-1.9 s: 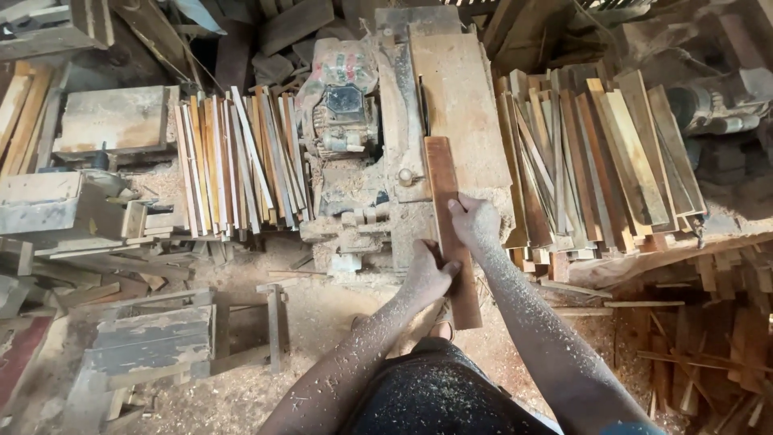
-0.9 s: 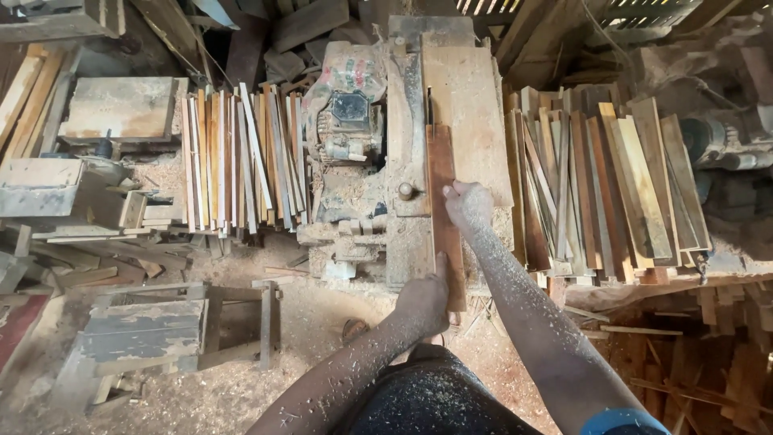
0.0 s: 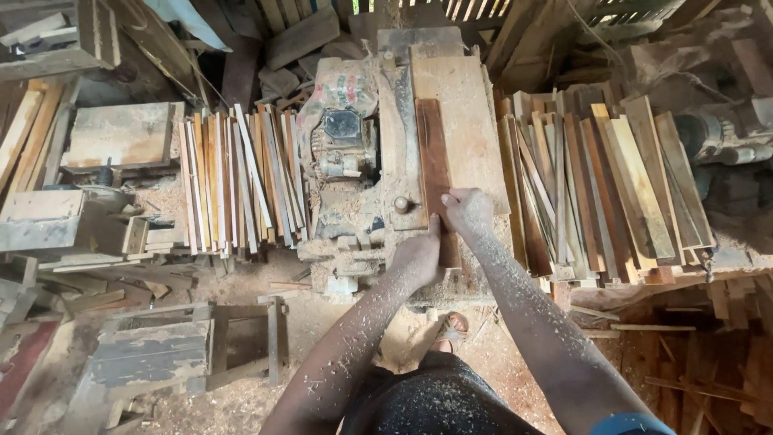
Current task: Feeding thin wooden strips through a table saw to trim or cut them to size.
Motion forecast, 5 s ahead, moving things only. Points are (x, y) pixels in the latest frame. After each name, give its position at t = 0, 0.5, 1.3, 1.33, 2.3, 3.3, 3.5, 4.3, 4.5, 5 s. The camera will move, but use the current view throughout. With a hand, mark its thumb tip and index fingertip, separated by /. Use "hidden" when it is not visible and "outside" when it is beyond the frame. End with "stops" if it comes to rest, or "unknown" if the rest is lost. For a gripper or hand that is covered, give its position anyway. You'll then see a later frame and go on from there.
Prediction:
reddish-brown and orange wooden board: (437, 181) (434, 157) (506, 182) (501, 173) (443, 248) (438, 180) (435, 165) (484, 242) (512, 211) (475, 257)
thin tan wooden strip: hidden hidden hidden hidden hidden hidden hidden (465, 230) (487, 203) (492, 187)
left hand: (447, 276)/(433, 221) (451, 243)/(433, 205) (454, 271)/(435, 237) (457, 276)/(439, 244) (452, 361)/(439, 296) (433, 269)/(433, 251) (439, 258)/(433, 208) (493, 322)/(472, 318) (508, 283)/(490, 286) (490, 315)/(483, 325)
right hand: (442, 200)/(447, 193) (438, 180)/(442, 176) (485, 212)/(491, 203) (488, 203)/(493, 195) (440, 218)/(444, 216) (437, 205)/(445, 202) (433, 191)/(441, 192) (484, 269)/(493, 279) (508, 234)/(519, 232) (480, 272)/(487, 271)

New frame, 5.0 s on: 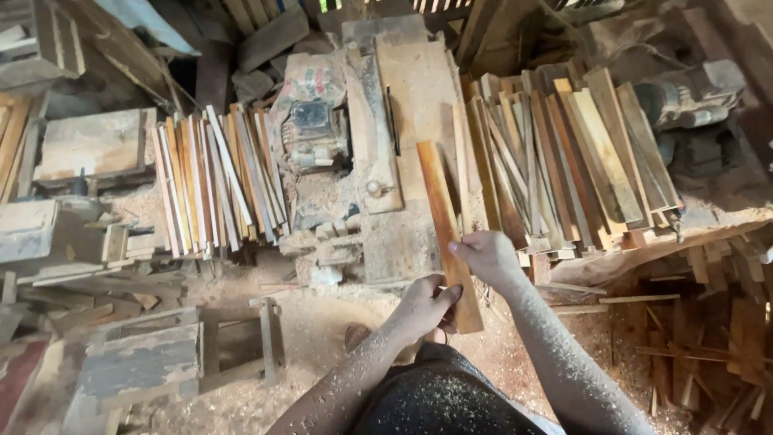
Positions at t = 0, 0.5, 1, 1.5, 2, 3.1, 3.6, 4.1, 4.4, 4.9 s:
reddish-brown and orange wooden board: (447, 234) (418, 241) (417, 231) (414, 214) (409, 188) (406, 168) (424, 256) (428, 243) (417, 249) (415, 228)
left hand: (461, 287)/(456, 298) (442, 321)/(410, 287) (418, 334)/(416, 271) (418, 315)/(413, 253) (409, 282)/(409, 227) (409, 249)/(407, 227) (434, 304)/(434, 329) (437, 316)/(433, 308) (451, 356)/(416, 287) (422, 332)/(418, 270)
right hand: (455, 250)/(462, 249) (410, 215)/(418, 213) (408, 196)/(420, 213) (403, 187)/(409, 185) (417, 214)/(423, 211) (413, 190)/(415, 192) (450, 252)/(421, 235) (415, 212)/(425, 212) (407, 225)/(417, 218) (410, 205)/(417, 201)

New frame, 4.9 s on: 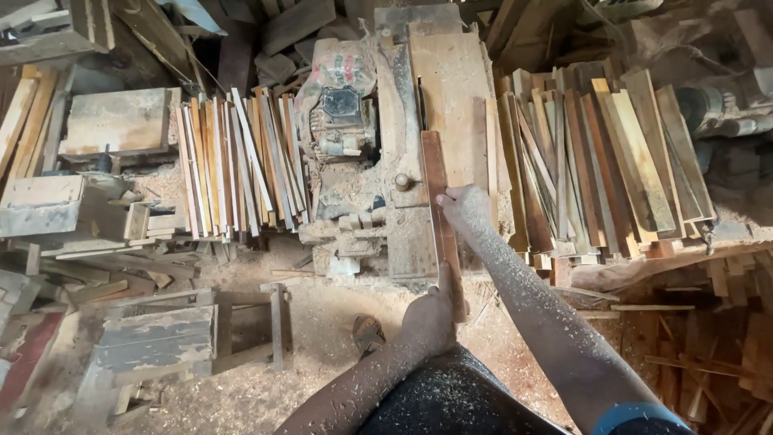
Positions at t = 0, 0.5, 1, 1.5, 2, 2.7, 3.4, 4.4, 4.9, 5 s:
reddish-brown and orange wooden board: (442, 224) (439, 194) (434, 158) (434, 153) (444, 221) (490, 189) (443, 245) (435, 198) (431, 161) (429, 151)
thin pale wooden strip: hidden hidden hidden hidden hidden (478, 207) (480, 186) stops
left hand: (446, 328)/(444, 265) (448, 299)/(438, 237) (447, 255)/(431, 210) (451, 218)/(428, 207) (457, 288)/(445, 281) (498, 256)/(484, 260) (473, 322)/(444, 290) (453, 298)/(438, 240) (443, 253)/(435, 231) (441, 244)/(433, 205)
right hand: (436, 200)/(443, 196) (433, 183)/(440, 178) (433, 187)/(440, 181) (429, 177)/(435, 176) (445, 246)/(453, 253) (483, 215)/(492, 212) (433, 217)/(435, 209) (432, 201)/(438, 199) (427, 184)/(431, 180) (423, 176)/(427, 172)

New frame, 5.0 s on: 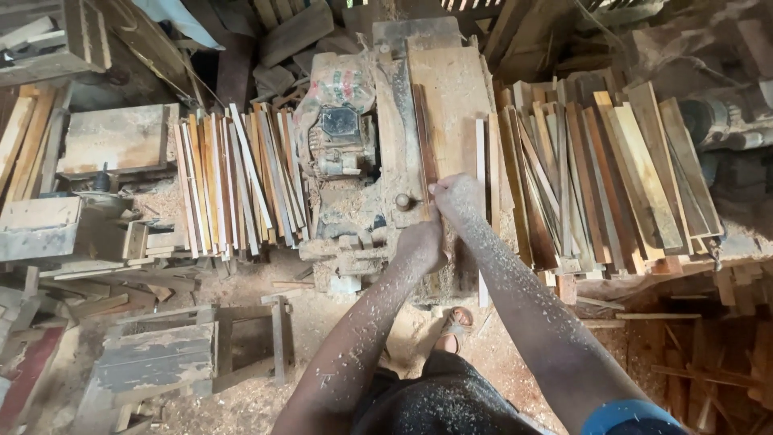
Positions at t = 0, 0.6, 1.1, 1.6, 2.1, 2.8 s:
reddish-brown and orange wooden board: (430, 168) (446, 279) (480, 198) (443, 258) (442, 236) (438, 194)
left hand: (443, 265)/(435, 223) (458, 333)/(455, 336) (466, 303)/(446, 273) (486, 374)/(451, 307) (462, 352)/(447, 283) (444, 286)/(441, 242)
right hand: (424, 192)/(428, 188) (457, 293)/(459, 303) (481, 207)/(481, 214) (443, 233)/(442, 232) (435, 214)/(436, 212) (444, 214)/(450, 234)

